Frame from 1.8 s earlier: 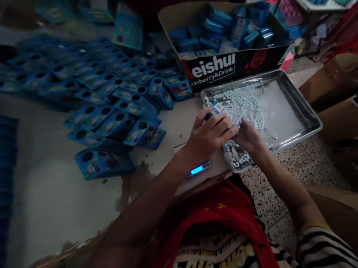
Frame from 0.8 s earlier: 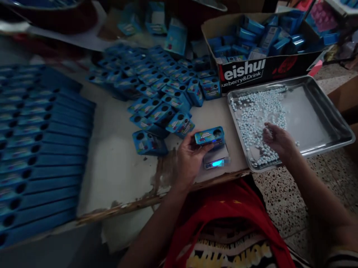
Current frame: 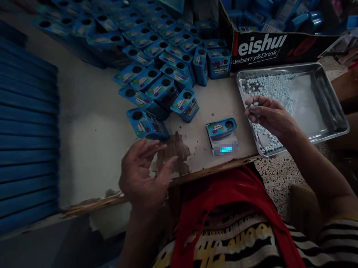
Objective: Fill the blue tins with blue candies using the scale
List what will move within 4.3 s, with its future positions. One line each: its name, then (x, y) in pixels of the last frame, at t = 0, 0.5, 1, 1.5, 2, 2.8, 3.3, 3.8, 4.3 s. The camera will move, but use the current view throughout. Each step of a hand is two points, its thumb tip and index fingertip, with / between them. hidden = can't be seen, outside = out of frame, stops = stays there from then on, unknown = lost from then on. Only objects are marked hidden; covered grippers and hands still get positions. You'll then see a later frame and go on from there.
blue candy tin: (222, 129) (222, 129) (221, 129) (256, 113) (244, 112) (220, 128) stops
left hand: (176, 157)/(147, 137) (202, 146)/(187, 129) (219, 135)/(209, 121) (245, 120)/(257, 115) (234, 121)/(248, 116) (225, 133)/(213, 122) (189, 135)/(171, 124) (196, 133)/(177, 115) (219, 135)/(206, 117)
right hand: (247, 107)/(248, 105) (239, 110)/(242, 113) (257, 106)/(262, 102) (263, 108)/(259, 111) (253, 109)/(251, 115) (249, 117)/(250, 118) (238, 115)/(241, 113) (234, 109)/(241, 115) (255, 109)/(255, 104)

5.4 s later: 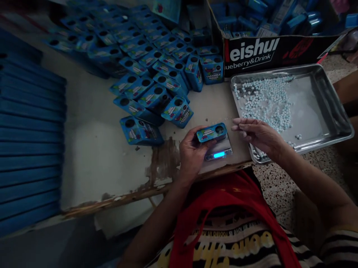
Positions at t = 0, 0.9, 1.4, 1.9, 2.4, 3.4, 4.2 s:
right hand: (236, 125)/(234, 122) (219, 122)/(225, 121) (218, 112)/(225, 112) (218, 114)/(220, 115) (212, 133)/(204, 117) (236, 93)/(238, 99) (176, 102)/(191, 105)

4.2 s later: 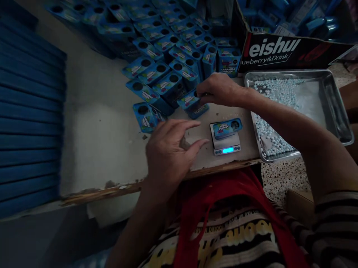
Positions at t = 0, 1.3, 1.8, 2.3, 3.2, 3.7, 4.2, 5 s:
blue candy tin: (227, 129) outside hidden hidden hidden hidden hidden hidden
blue candy tin: (194, 103) (227, 136) (227, 136) (227, 136) (271, 110) (245, 110) (227, 134) (228, 134)
left hand: (204, 136)/(200, 125) outside unknown

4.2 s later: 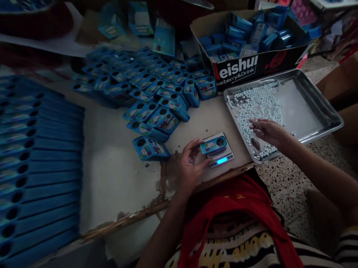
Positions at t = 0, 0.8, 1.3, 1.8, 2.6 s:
left hand: (212, 157)/(198, 142) (183, 167)/(165, 153) (196, 163)/(185, 150) (202, 158)/(194, 144) (189, 158)/(184, 148)
right hand: (250, 124)/(250, 121) (217, 133)/(225, 130) (219, 140)/(218, 141) (220, 115)/(227, 115) (179, 97)/(178, 101)

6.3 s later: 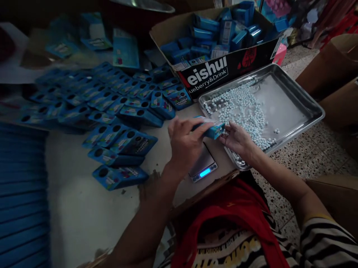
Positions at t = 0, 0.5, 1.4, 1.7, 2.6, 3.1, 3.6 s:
blue candy tin: (208, 128) (206, 127) (186, 162) (186, 162) (186, 162) (182, 145) (185, 153)
handful of pale blue candies: hidden hidden (205, 145) (197, 151) (208, 137) hidden hidden
left hand: (204, 129)/(211, 124) (204, 129)/(207, 125) (170, 186)/(148, 173) (148, 204)/(104, 197) (186, 175)/(168, 162) (190, 160)/(198, 151) (186, 159)/(178, 150)
right hand: (228, 121)/(225, 122) (225, 122)/(224, 122) (198, 143)/(196, 141) (189, 150)/(192, 147) (196, 127)/(204, 132) (201, 137)/(200, 146) (197, 144)/(198, 144)

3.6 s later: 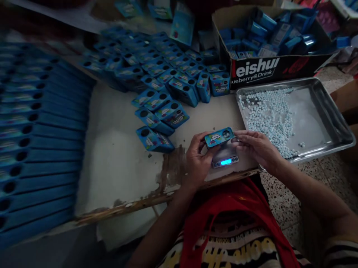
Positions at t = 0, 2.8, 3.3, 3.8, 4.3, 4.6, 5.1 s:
blue candy tin: (154, 140) (154, 140) (154, 140) (154, 140) (221, 142) (219, 143) (242, 122)
left hand: (218, 144)/(211, 134) (147, 164)/(162, 161) (168, 165)/(177, 159) (206, 158)/(196, 136) (221, 152)/(211, 140) (220, 149)/(212, 139) (244, 131)/(252, 130)
right hand: (236, 134)/(234, 134) (260, 139)/(264, 129) (259, 133)/(261, 134) (273, 119)/(281, 122) (265, 128)/(265, 129) (255, 132)/(254, 117) (261, 117)/(252, 123)

